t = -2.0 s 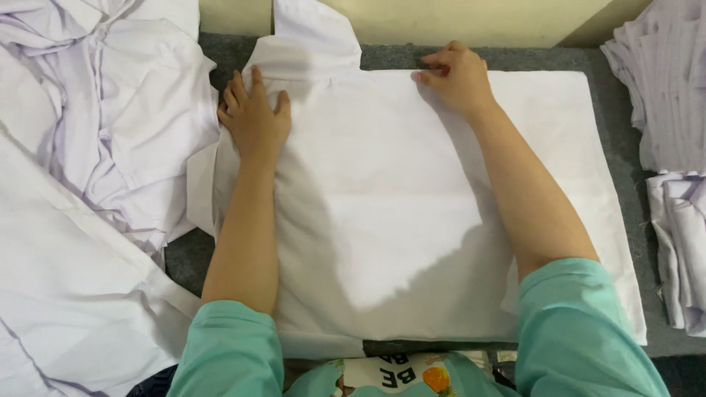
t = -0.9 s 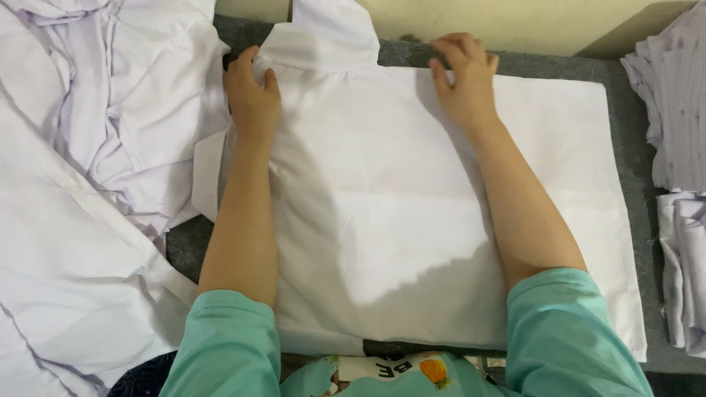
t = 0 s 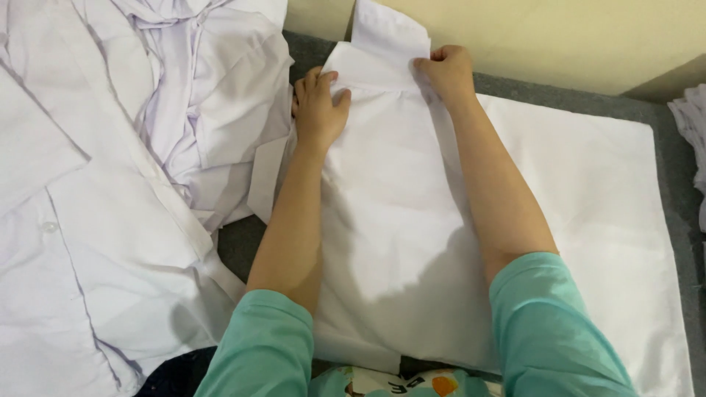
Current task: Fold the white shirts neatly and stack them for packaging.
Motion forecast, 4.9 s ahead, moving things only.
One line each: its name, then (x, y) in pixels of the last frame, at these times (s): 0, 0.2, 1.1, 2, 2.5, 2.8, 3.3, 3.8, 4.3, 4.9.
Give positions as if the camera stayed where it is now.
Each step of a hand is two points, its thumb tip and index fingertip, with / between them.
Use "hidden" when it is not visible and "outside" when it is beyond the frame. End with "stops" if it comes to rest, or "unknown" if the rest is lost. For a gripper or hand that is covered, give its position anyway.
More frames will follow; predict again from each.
white short-sleeved shirt with pocket badge: (463, 223) (462, 220) (459, 219) (449, 209) (449, 209) (449, 209) (456, 204) (452, 208) (460, 217) (460, 217)
left hand: (346, 93)/(337, 79) (343, 94)/(335, 78) (341, 89)/(330, 61) (389, 167)/(376, 127) (343, 247)/(323, 207) (317, 244)/(293, 209) (284, 235)/(261, 264) (277, 285)/(270, 243) (321, 275)/(311, 255) (406, 325)/(410, 284)
right hand: (417, 64)/(432, 68) (417, 48)/(442, 25) (389, 66)/(383, 59) (586, 187)/(612, 166) (540, 277)/(553, 244) (641, 314)/(654, 284) (669, 314)/(686, 360) (672, 320)/(692, 368) (604, 320)/(614, 314) (433, 301)/(433, 301)

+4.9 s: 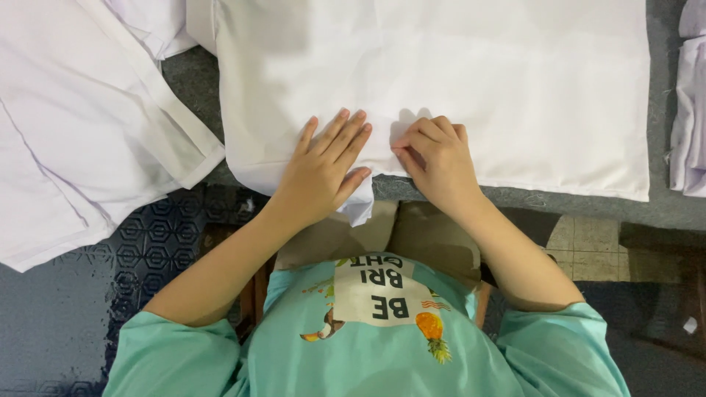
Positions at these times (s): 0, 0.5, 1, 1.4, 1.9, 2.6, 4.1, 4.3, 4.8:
left hand: (371, 170)/(371, 127) (301, 119)/(290, 98) (327, 137)/(316, 111) (351, 172)/(345, 119) (290, 130)/(265, 82) (348, 172)/(348, 176) (193, 78)/(184, 85) (179, 74)/(186, 72) (386, 148)/(385, 106)
right hand: (397, 150)/(398, 149) (650, 111)/(639, 112) (657, 100)/(671, 108) (436, 156)/(434, 120) (607, 131)/(624, 106) (614, 146)/(635, 129) (616, 146)/(640, 130) (625, 152)/(639, 135) (500, 150)/(521, 121)

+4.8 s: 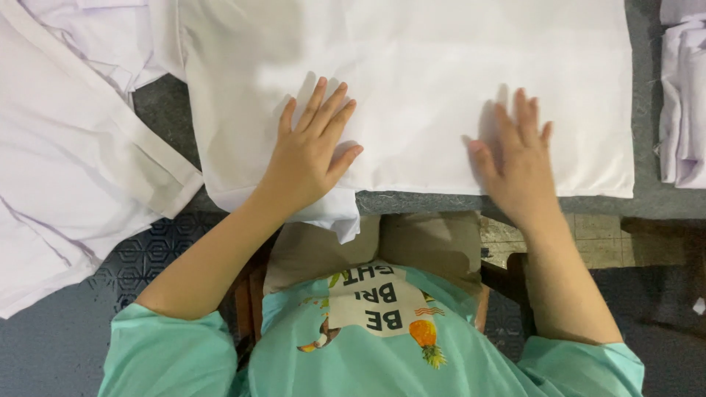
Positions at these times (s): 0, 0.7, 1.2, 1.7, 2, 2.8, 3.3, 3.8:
white short-sleeved shirt with pocket badge: (399, 68) (399, 68) (399, 68) (399, 68) (399, 68) (409, 55) (398, 55) (404, 50)
left hand: (359, 148)/(354, 106) (249, 120)/(217, 83) (278, 53)/(239, 6) (262, 48)/(218, 3) (261, 49)/(216, 5) (267, 48)/(224, 4) stops
right hand: (472, 141)/(492, 110) (593, 116)/(634, 101) (493, 68)/(515, 28) (607, 27)/(636, 12) (540, 35)/outside (623, 26)/(611, 6) (602, 24)/(609, 17) (654, 29)/(647, 28)

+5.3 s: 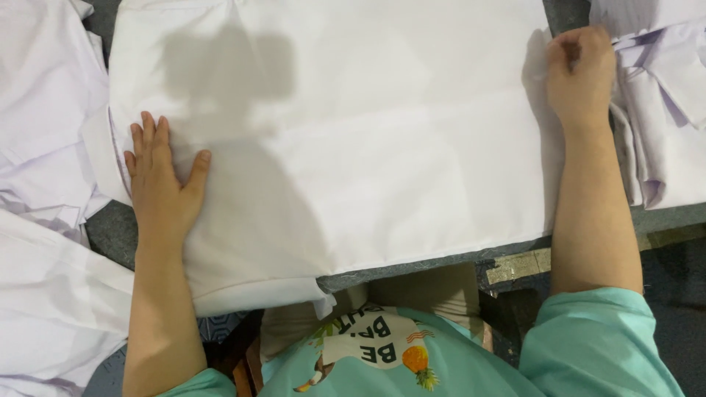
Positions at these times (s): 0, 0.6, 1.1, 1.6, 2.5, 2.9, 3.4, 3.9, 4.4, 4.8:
left hand: (203, 155)/(160, 119) (200, 156)/(157, 121) (196, 154)/(160, 120) (195, 155)/(159, 120) (166, 178)/(176, 166) (161, 263)/(140, 247) (176, 257)/(167, 284) (162, 277)/(149, 252) (171, 325)/(183, 296) (203, 315)/(201, 298)
right hand: (561, 45)/(558, 47) (449, 84)/(457, 47) (552, 52)/(572, 25) (502, 65)/(518, 31) (532, 72)/(552, 37) (628, 143)/(617, 156) (565, 174)/(603, 175) (580, 191)/(613, 149) (594, 243)/(579, 205) (604, 229)/(582, 205)

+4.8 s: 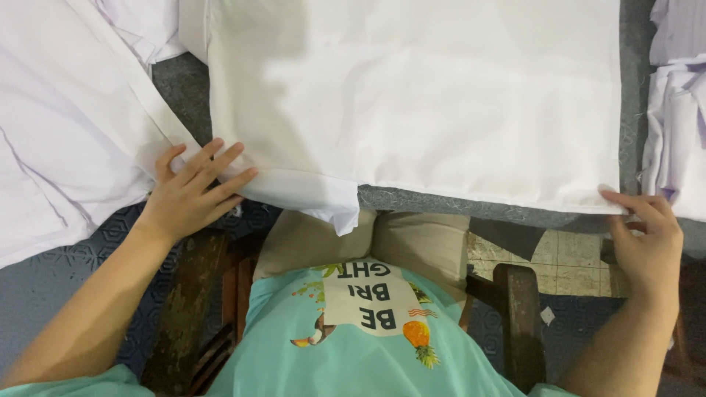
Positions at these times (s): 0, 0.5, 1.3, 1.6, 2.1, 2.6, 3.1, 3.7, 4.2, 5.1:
white short-sleeved shirt with pocket badge: (404, 68) (403, 72) (398, 68) (405, 47) (403, 36) (400, 40) (399, 53) (402, 56) (400, 58) (408, 48)
left hand: (245, 191)/(253, 169) (234, 191)/(268, 177) (211, 146)/(243, 143) (217, 8)/(222, 25) (210, 61)/(194, 40) (195, 68)/(200, 69) (206, 93)/(202, 94) (204, 90)/(205, 97) (208, 101)/(208, 104) (384, 159)/(390, 114)
right hand: (617, 216)/(606, 190) (616, 213)/(613, 198) (654, 177)/(640, 178) (647, 97)/(653, 109) (619, 128)/(619, 134) (637, 145)/(637, 151) (609, 150)/(612, 153) (616, 146)/(616, 152) (612, 152)/(617, 151) (544, 130)/(573, 107)

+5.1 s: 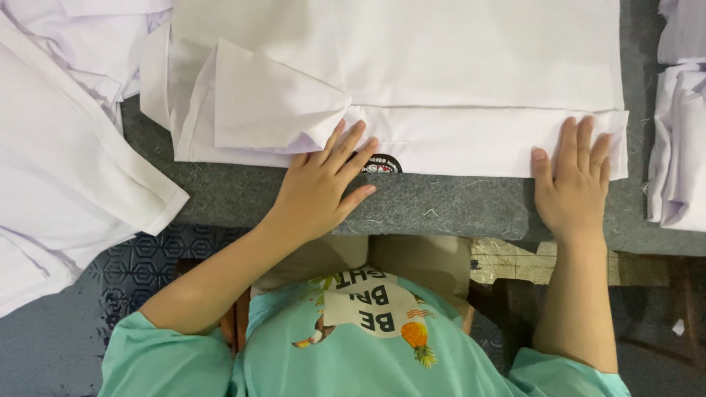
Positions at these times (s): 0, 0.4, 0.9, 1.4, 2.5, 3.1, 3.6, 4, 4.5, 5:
white short-sleeved shirt with pocket badge: (392, 72) (394, 69) (394, 66) (400, 68) (394, 70) (391, 69) (389, 69) (387, 70) (390, 56) (396, 40)
left hand: (373, 186)/(377, 140) (277, 137)/(258, 91) (316, 71)/(310, 16) (232, 109)/(203, 84) (188, 107)/(170, 121) (184, 133)/(180, 133) (176, 124)/(166, 123) (183, 118)/(183, 118) (189, 110)/(199, 116) (201, 105)/(206, 114)
right hand: (541, 149)/(572, 120) (571, 150)/(611, 125) (574, 151)/(613, 126) (622, 145)/(642, 137) (623, 152)/(624, 158) (628, 150)/(629, 147) (625, 150)/(621, 156) (625, 149)/(621, 156) (479, 69)/(481, 54) outside

